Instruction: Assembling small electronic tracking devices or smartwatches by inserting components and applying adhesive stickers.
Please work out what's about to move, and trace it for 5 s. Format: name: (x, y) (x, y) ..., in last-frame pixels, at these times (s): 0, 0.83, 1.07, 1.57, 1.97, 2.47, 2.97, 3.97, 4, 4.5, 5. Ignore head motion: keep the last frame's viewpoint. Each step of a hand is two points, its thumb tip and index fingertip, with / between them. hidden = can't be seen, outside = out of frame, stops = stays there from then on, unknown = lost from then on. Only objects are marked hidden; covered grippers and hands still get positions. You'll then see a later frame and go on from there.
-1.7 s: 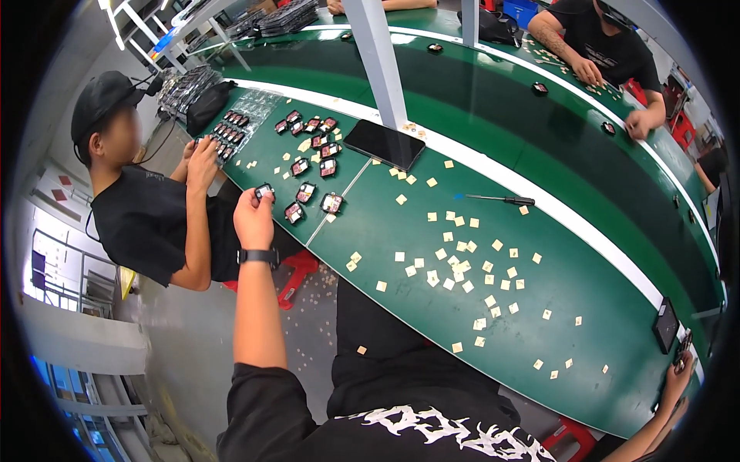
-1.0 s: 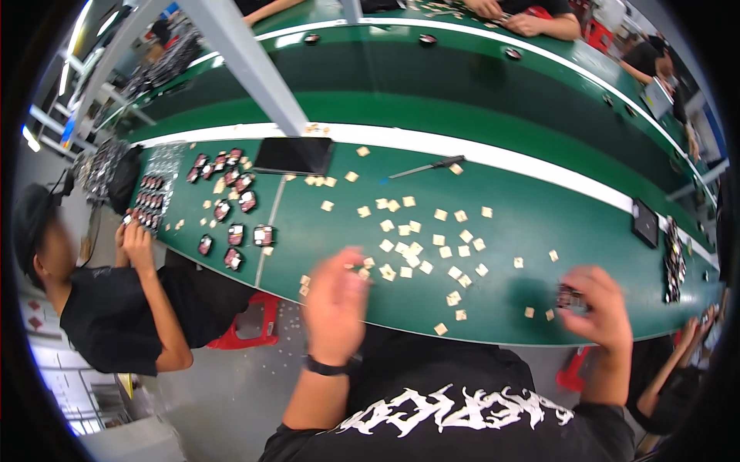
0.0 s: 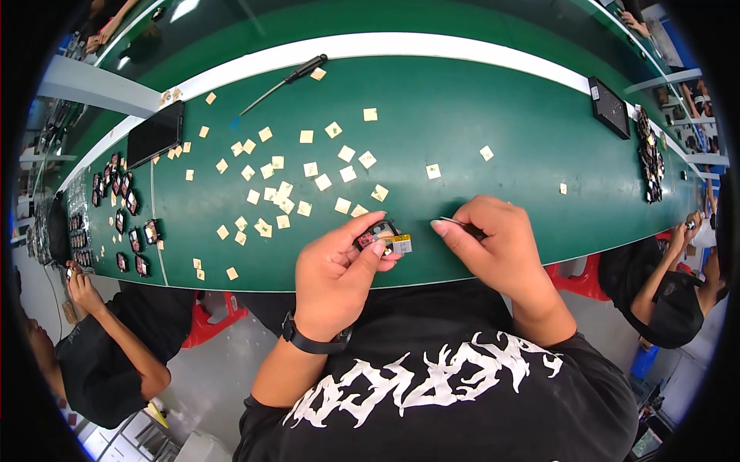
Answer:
metal tweezers: (458, 224) (402, 240) (413, 231) (402, 250) (409, 236) (423, 208) (420, 220) (465, 256) (463, 258) (442, 275) (496, 225)
yellow sticker backing square: (383, 232) (384, 242) (394, 252) (417, 275) (409, 237) (398, 190) (403, 194) (412, 202) (412, 202) (444, 220) (471, 235)
left hand: (381, 244)/(382, 213) (377, 247)/(380, 216) (374, 243)/(379, 213) (375, 242)/(378, 216) (375, 242)/(380, 214) (370, 246)/(376, 213) (374, 247)/(377, 216) (368, 259)/(382, 221) (369, 259)/(383, 223) (376, 258)/(382, 223) (387, 247)/(397, 226)
right hand: (441, 228)/(457, 226) (419, 245)/(428, 242) (414, 253)/(424, 233) (404, 261)/(401, 244) (401, 248)/(394, 238) (383, 230)/(403, 223) (378, 229)/(389, 229) (423, 264)/(458, 256) (421, 266)/(453, 257) (426, 264)/(427, 251) (479, 224)/(482, 219)

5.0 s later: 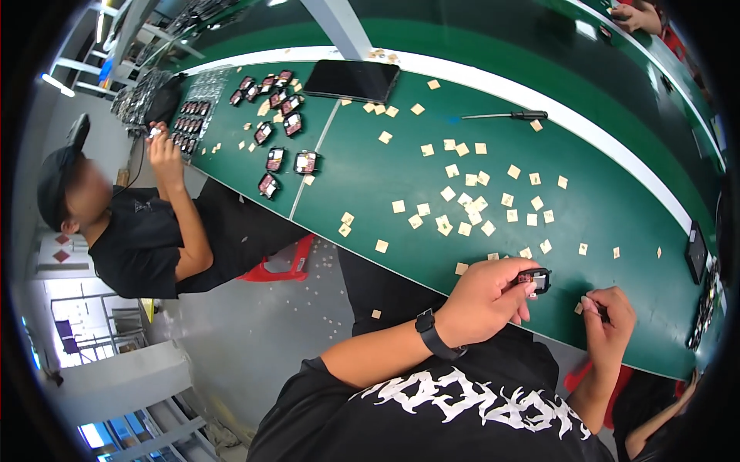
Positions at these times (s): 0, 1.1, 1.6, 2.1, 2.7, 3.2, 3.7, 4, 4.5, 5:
black smartwatch case with battery: hidden hidden hidden (712, 278) (574, 273) (555, 257) (555, 264) (557, 263) (562, 261) (565, 261)
metal tweezers: (599, 307) hidden hidden hidden hidden (590, 281) (573, 273) (574, 277) (571, 293) (578, 309)
yellow sticker backing square: hidden hidden hidden hidden hidden (559, 257) (559, 264) (561, 266) (562, 285) (561, 305)
left hand: (529, 286)/(541, 274) (220, 153)/(216, 156) (227, 156)/(223, 172) (243, 162)/(235, 166) (567, 276)/(570, 260) (556, 268)/(562, 239) (556, 270)/(564, 249) (557, 269)/(566, 251) (559, 265)/(568, 247) (561, 264)/(570, 245)
right hand: (588, 302)/(592, 299) (701, 288)/(704, 288) (708, 277)/(707, 278) (709, 277)/(710, 276) (567, 310)/(571, 298) (592, 289)/(599, 283) (581, 290)/(587, 285) (574, 289)/(582, 280) (563, 298)/(574, 279) (572, 289)/(585, 275)

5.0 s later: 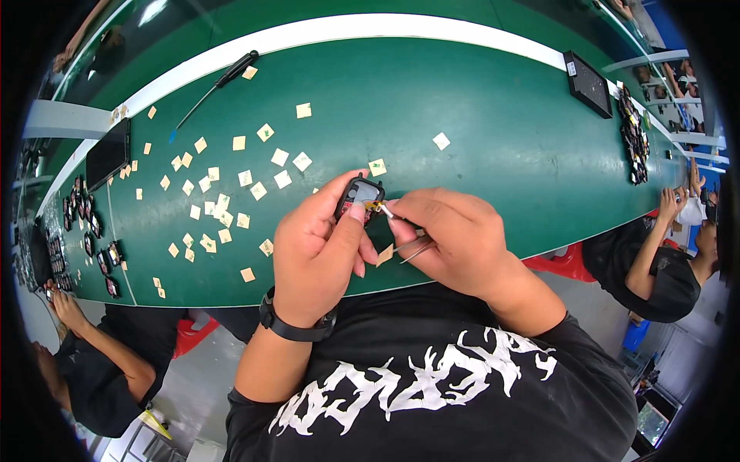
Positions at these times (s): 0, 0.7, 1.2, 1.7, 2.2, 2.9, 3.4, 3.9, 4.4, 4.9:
black smartwatch case with battery: (362, 200) (371, 212) (364, 214) (349, 207) (344, 201) (221, 265) (199, 279) (112, 280) (105, 275) (99, 270)
metal tweezers: (415, 247) (418, 211) (412, 165) (396, 241) (381, 240) (461, 182) (465, 172) (470, 163) hidden hidden
yellow sticker backing square: (385, 255) (387, 190) (388, 147) (371, 234) (359, 236) hidden hidden hidden hidden (680, 200)
left hand: (357, 207)/(364, 175) (370, 225)/(378, 189) (359, 229)/(372, 192) (349, 219)/(357, 178) (340, 212)/(349, 173) (221, 280)/(215, 226) (201, 298)/(185, 250) (113, 285)/(112, 281) (101, 276)/(102, 274) (110, 286)/(99, 281)
right hand: (397, 225)/(395, 204) (393, 217)/(391, 210) (375, 212)/(403, 203) (383, 233)/(368, 195) (373, 237)/(350, 193) (457, 188)/(459, 191) (456, 173)/(459, 178) (462, 165)/(470, 173) unknown

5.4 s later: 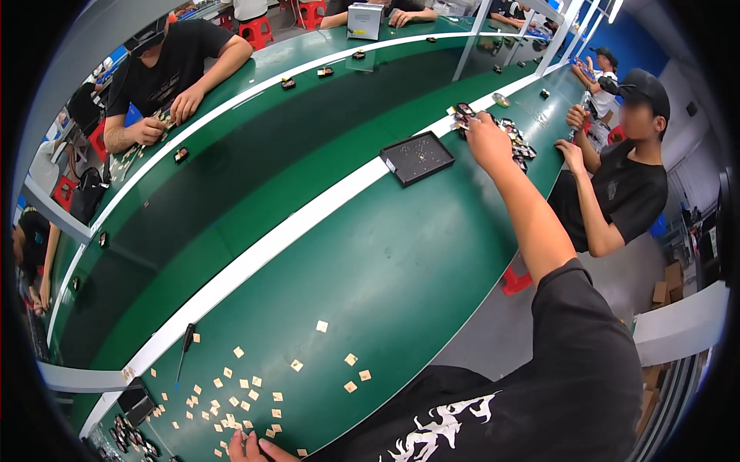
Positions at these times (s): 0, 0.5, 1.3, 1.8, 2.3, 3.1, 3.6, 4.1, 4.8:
black smartwatch case with battery: hidden (464, 121) (332, 396) (297, 399) (301, 395) (307, 401) (306, 402) (308, 402) (302, 400)
metal tweezers: hidden hidden (374, 419) (356, 370) (329, 393) (319, 398) (328, 382) (326, 393) (319, 383)
left hand: (261, 441)/(251, 434) (259, 437)/(249, 430) (336, 400)/(323, 375) (303, 405)/(286, 386) (304, 406)/(287, 385) (307, 411)/(293, 389) (309, 410)/(297, 390) (308, 408)/(296, 389) (304, 408)/(289, 389)
right hand: (470, 130)/(473, 129) (468, 133)/(469, 131) (368, 393)/(357, 391) (349, 378)/(366, 369) (341, 396)/(336, 388) (334, 399)/(329, 394) (322, 398)/(320, 386) (322, 400)/(321, 396) (314, 400)/(312, 395)

